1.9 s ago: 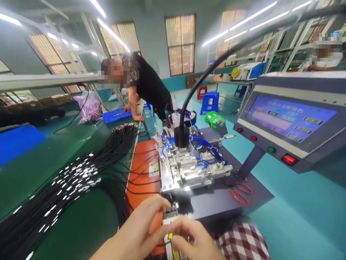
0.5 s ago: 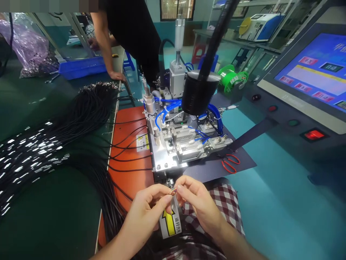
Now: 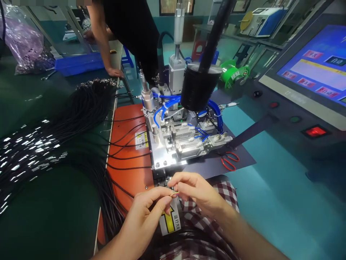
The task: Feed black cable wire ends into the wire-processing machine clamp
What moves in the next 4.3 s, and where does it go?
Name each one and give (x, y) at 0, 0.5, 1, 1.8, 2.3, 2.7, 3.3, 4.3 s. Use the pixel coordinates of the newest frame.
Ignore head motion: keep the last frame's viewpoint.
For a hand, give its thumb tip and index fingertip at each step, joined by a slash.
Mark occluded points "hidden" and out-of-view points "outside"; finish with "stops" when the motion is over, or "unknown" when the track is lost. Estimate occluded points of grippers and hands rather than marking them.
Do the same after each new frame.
left hand: (171, 195)/(175, 205) (172, 194)/(175, 202) (172, 196)/(173, 204) (173, 196)/(173, 203) (175, 196)/(173, 199) (171, 191)/(169, 194) (173, 193)/(170, 199) (174, 199)/(169, 203)
right hand: (175, 184)/(171, 186) (179, 179)/(181, 188) (174, 194)/(177, 196) (176, 192)/(179, 192) (174, 193)/(177, 199) (171, 198)/(171, 207) (175, 193)/(177, 197) (174, 205)/(178, 211)

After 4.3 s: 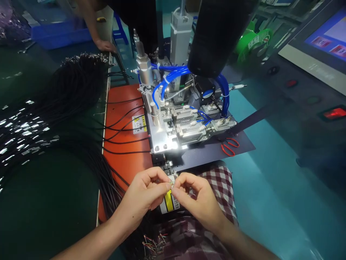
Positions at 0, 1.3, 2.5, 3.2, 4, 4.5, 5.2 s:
black cable with stripped colored wire ends: (171, 184) (170, 183) (171, 182) (171, 172) (171, 163) stops
left hand: (173, 183)/(168, 187) (172, 181)/(169, 185) (173, 180)/(169, 185) (167, 175)/(170, 175) (159, 172)/(171, 165) (159, 173)/(171, 165) (161, 173)/(170, 167)
right hand: (173, 188)/(177, 194) (172, 182)/(174, 185) (174, 180)/(174, 185) (175, 168)/(179, 175) (173, 161)/(177, 167) stops

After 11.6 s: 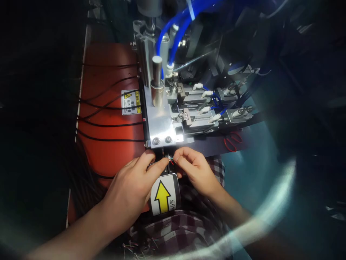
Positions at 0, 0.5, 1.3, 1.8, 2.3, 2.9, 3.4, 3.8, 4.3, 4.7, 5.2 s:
black cable with stripped colored wire ends: (170, 160) (173, 182) (171, 182) (170, 183) (171, 182) (170, 182) (170, 181) (169, 179) (171, 179) (172, 180) (169, 168)
left hand: (154, 172)/(169, 159) (174, 184)/(175, 185) (172, 181)/(167, 190) (172, 182)/(167, 188) (174, 182)/(168, 189) (174, 181)/(168, 188) (172, 180)/(167, 186) (170, 178)/(166, 185) (172, 179)/(167, 186) (174, 181)/(169, 185) (163, 175)/(168, 172)
right hand: (175, 156)/(176, 162) (177, 180)/(180, 188) (177, 185)/(177, 189) (171, 184)/(174, 187) (172, 184)/(176, 187) (172, 183)/(176, 188) (171, 180)/(175, 184) (171, 180)/(174, 185) (174, 178)/(174, 180) (175, 181)/(175, 187) (176, 167)/(180, 174)

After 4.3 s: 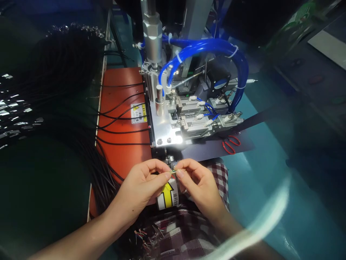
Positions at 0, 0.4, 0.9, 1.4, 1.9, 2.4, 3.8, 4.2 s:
black cable with stripped colored wire ends: (173, 172) (173, 172) (171, 164) (171, 159) stops
left hand: (173, 171)/(170, 177) (174, 172)/(171, 177) (166, 169)/(171, 167) (158, 167)/(170, 161) (161, 168)/(171, 162) (159, 169)/(170, 160) (159, 166)/(167, 163) (157, 167)/(167, 162)
right hand: (175, 170)/(175, 173) (176, 173)/(176, 178) (177, 163)/(180, 169) (174, 155)/(177, 161) (175, 156)/(177, 160) (176, 156)/(177, 162) (175, 155)/(174, 159) (176, 153)/(177, 161)

